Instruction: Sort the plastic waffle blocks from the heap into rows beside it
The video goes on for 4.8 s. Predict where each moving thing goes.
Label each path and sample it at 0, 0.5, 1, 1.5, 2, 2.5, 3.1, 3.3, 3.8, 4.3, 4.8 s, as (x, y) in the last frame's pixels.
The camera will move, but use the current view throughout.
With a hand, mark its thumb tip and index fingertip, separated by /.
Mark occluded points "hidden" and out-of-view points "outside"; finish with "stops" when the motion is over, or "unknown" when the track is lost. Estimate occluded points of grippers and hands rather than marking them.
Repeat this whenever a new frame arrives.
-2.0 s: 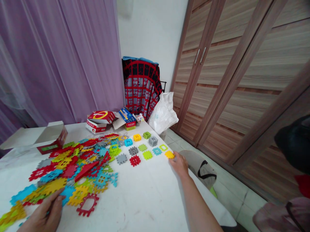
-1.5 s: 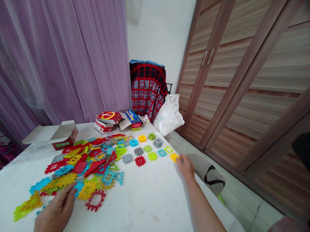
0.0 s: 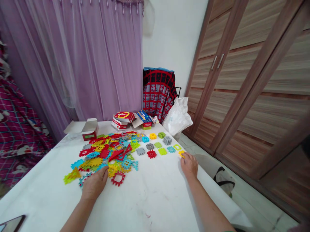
light blue window waffle block: (127, 164) (127, 164) (127, 164) (127, 164) (127, 164) (133, 153) (129, 160) (128, 159) (128, 160) (126, 163) (128, 166)
left hand: (105, 171)/(106, 169) (106, 171)/(107, 169) (106, 173)/(108, 171) (108, 175)/(110, 172) (118, 177)/(120, 168) (118, 165)/(120, 160) (126, 158)/(125, 161) (125, 157)/(123, 163) (124, 157)/(123, 162) (125, 158)/(122, 164) (128, 161)/(125, 165)
right hand: (183, 158)/(181, 155) (173, 160)/(170, 158) (153, 159)/(148, 157) (141, 156)/(137, 155) (128, 170)/(126, 162) (135, 153)/(133, 159) (132, 152)/(132, 164) (131, 154)/(131, 160) (130, 167)/(127, 153) (127, 171)/(124, 159) (127, 174)/(126, 162)

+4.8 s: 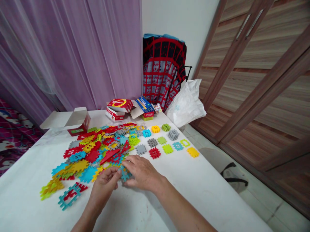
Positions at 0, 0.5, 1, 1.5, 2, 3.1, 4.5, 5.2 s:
light blue window waffle block: (124, 173) (126, 174) (129, 170) (141, 120) (134, 122) hidden hidden hidden
long red plastic panel: (109, 155) (109, 155) (109, 155) hidden hidden hidden (107, 160) (91, 157)
left hand: (124, 170)/(121, 171) (125, 171)/(121, 173) (119, 168)/(119, 174) (132, 141)/(136, 138) (133, 141)/(134, 137) (136, 144)/(136, 141) (112, 180)/(118, 170) (103, 165)/(105, 158)
right hand: (124, 184)/(122, 169) (124, 186)/(123, 170) (127, 183)/(126, 167) (137, 121)/(141, 122) (130, 125)/(134, 125) (139, 136)/(136, 130) (130, 133)/(128, 132) (135, 129)/(132, 130)

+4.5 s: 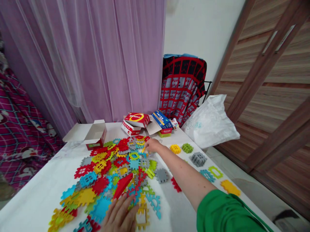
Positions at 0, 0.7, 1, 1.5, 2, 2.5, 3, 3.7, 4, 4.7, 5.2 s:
solid blue waffle block: hidden hidden hidden hidden hidden (128, 191) (140, 183) (126, 195) (124, 195) (139, 181) (156, 153)
long red plastic panel: (123, 185) (106, 179) stops
left hand: (128, 215)/(136, 202) (119, 192)/(120, 181) (118, 192)/(120, 181) (117, 191)/(120, 181) (113, 191)/(119, 180) (115, 190)/(118, 180) (116, 190)/(119, 180) (117, 195)/(119, 195) (115, 194)/(117, 196) (117, 196)/(121, 195) (119, 196)/(121, 196)
right hand: (147, 151)/(145, 150) (153, 148)/(149, 148) (145, 156)/(141, 155) (137, 164)/(136, 157) (136, 192)/(134, 188) (133, 194)/(130, 193) (145, 175)/(143, 176) (133, 186)/(128, 184) (123, 207)/(125, 183) (140, 190)/(140, 171) (161, 159)/(158, 151)

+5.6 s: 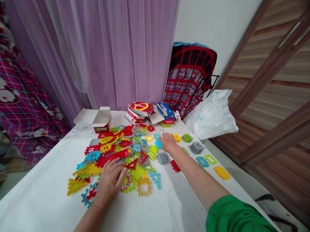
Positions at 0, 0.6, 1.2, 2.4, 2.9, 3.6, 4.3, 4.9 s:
lime green waffle block: (154, 150) (152, 149) (149, 146) (149, 147) (191, 156) (192, 160) stops
right hand: (163, 144)/(159, 140) (154, 152)/(151, 148) (150, 144)/(149, 142) (147, 150)/(151, 146) (191, 160)/(192, 151) (191, 163)/(197, 154) (190, 165)/(195, 155) (192, 166)/(195, 156)

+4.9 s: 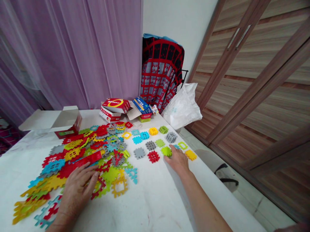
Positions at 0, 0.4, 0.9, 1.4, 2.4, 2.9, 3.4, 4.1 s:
right hand: (167, 156)/(170, 146) (168, 156)/(170, 146) (165, 158)/(165, 148) (162, 158)/(164, 148) (166, 155)/(168, 148) (169, 156)/(169, 152) stops

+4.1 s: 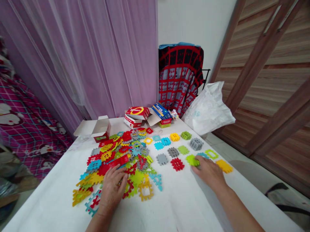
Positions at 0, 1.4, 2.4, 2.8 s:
left hand: (126, 175)/(128, 176) (125, 187)/(128, 184) (124, 189)/(127, 187) (123, 189)/(126, 187)

